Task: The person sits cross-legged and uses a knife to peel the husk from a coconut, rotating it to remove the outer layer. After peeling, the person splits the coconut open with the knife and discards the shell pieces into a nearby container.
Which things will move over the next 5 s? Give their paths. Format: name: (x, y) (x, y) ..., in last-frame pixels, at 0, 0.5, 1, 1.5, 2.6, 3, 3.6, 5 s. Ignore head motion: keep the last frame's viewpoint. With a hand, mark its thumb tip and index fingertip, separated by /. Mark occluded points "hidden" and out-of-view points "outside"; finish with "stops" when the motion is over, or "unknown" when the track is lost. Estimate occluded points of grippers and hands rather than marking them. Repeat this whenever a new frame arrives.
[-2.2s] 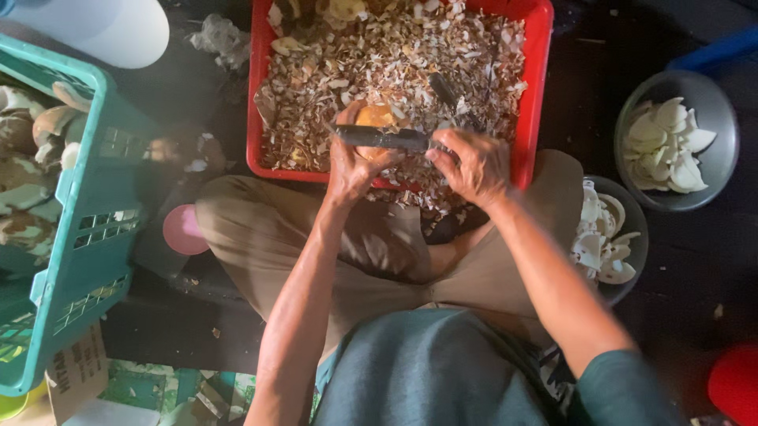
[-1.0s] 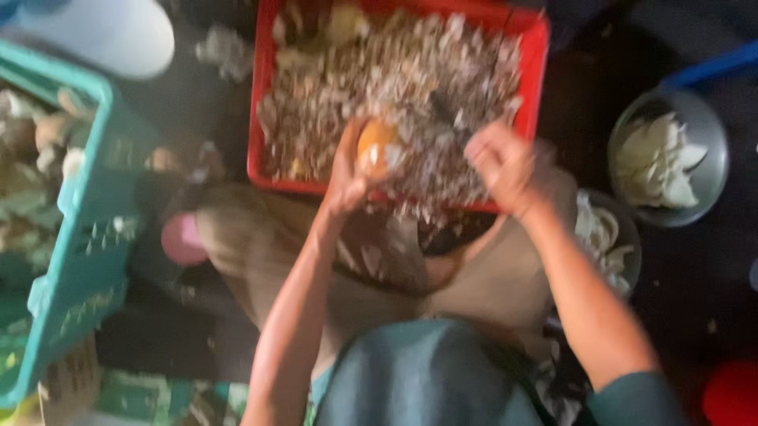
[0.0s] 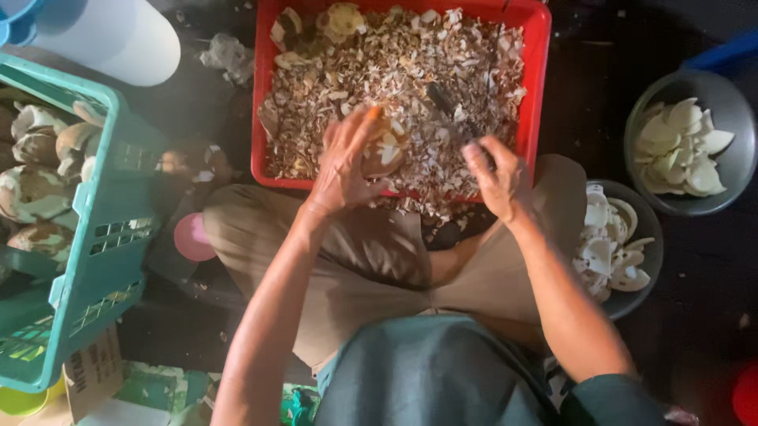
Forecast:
dark-bladed knife: (456, 124) (444, 81) (432, 81) (394, 122) (400, 138) (437, 90) (405, 133) (376, 129)
left hand: (388, 180)/(369, 111) (354, 141)/(360, 107) (400, 188)/(361, 119) (401, 169)/(357, 121) (401, 156)/(372, 118) (405, 167)/(354, 118) (401, 161)/(360, 112) (398, 148)/(370, 127)
right hand: (467, 150)/(469, 161) (433, 157)/(438, 141) (417, 162)/(426, 135) (423, 163)/(431, 152) (432, 154)/(443, 142) (465, 132)/(472, 138) (432, 162)/(440, 157) (406, 152)/(418, 145)

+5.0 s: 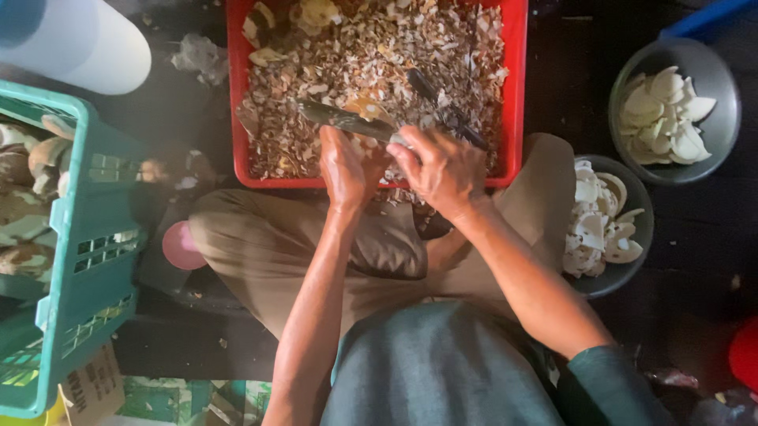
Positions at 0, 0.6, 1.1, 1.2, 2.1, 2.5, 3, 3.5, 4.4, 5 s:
dark-bladed knife: (361, 124) (413, 108) (397, 145) (388, 140) (384, 127) (385, 100) (397, 130) (431, 105) (403, 135) (384, 131)
left hand: (387, 142)/(356, 122) (397, 161)/(342, 111) (398, 165)/(350, 102) (397, 164)/(352, 103) (394, 159)/(352, 110) (390, 153)/(343, 102) (399, 164)/(342, 98) (393, 162)/(350, 107) (391, 161)/(338, 107) (389, 159)/(353, 117)
right hand: (395, 146)/(407, 138) (437, 133)/(448, 133) (433, 162)/(440, 157) (425, 161)/(433, 153) (419, 146)/(429, 144) (403, 119)/(415, 125) (428, 153)/(436, 151) (452, 125)/(459, 122) (441, 155)/(445, 156) (419, 152)/(428, 145)

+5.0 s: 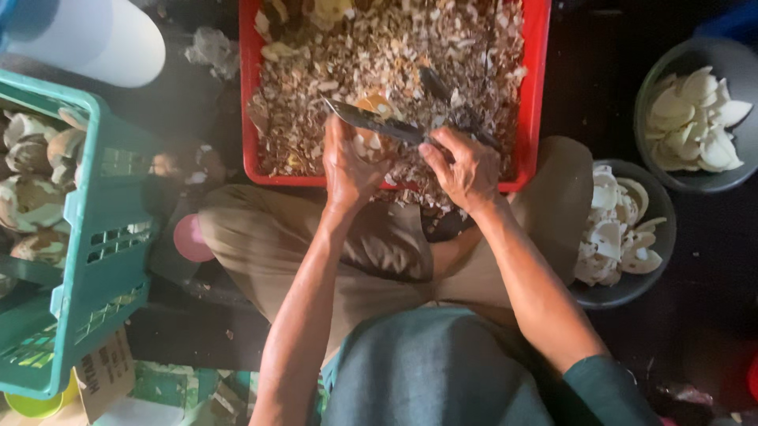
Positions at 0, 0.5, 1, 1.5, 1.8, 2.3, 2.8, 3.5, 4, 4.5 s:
dark-bladed knife: (387, 127) (420, 112) (384, 131) (389, 116) (423, 93) (381, 152) (386, 144) (377, 149) (520, 57) (388, 140)
left hand: (393, 155)/(356, 111) (396, 161)/(337, 104) (399, 155)/(359, 100) (398, 152)/(361, 97) (403, 158)/(347, 95) (395, 154)/(349, 104) (396, 150)/(356, 101) (395, 154)/(360, 103) (399, 155)/(363, 107) (398, 156)/(361, 109)
right hand: (422, 148)/(432, 141) (456, 141)/(462, 142) (421, 150)/(430, 143) (427, 133)/(432, 132) (451, 124)/(461, 132) (421, 165)/(435, 152) (434, 142)/(444, 133) (413, 156)/(427, 144) (528, 83)/(531, 86) (429, 145)/(439, 138)

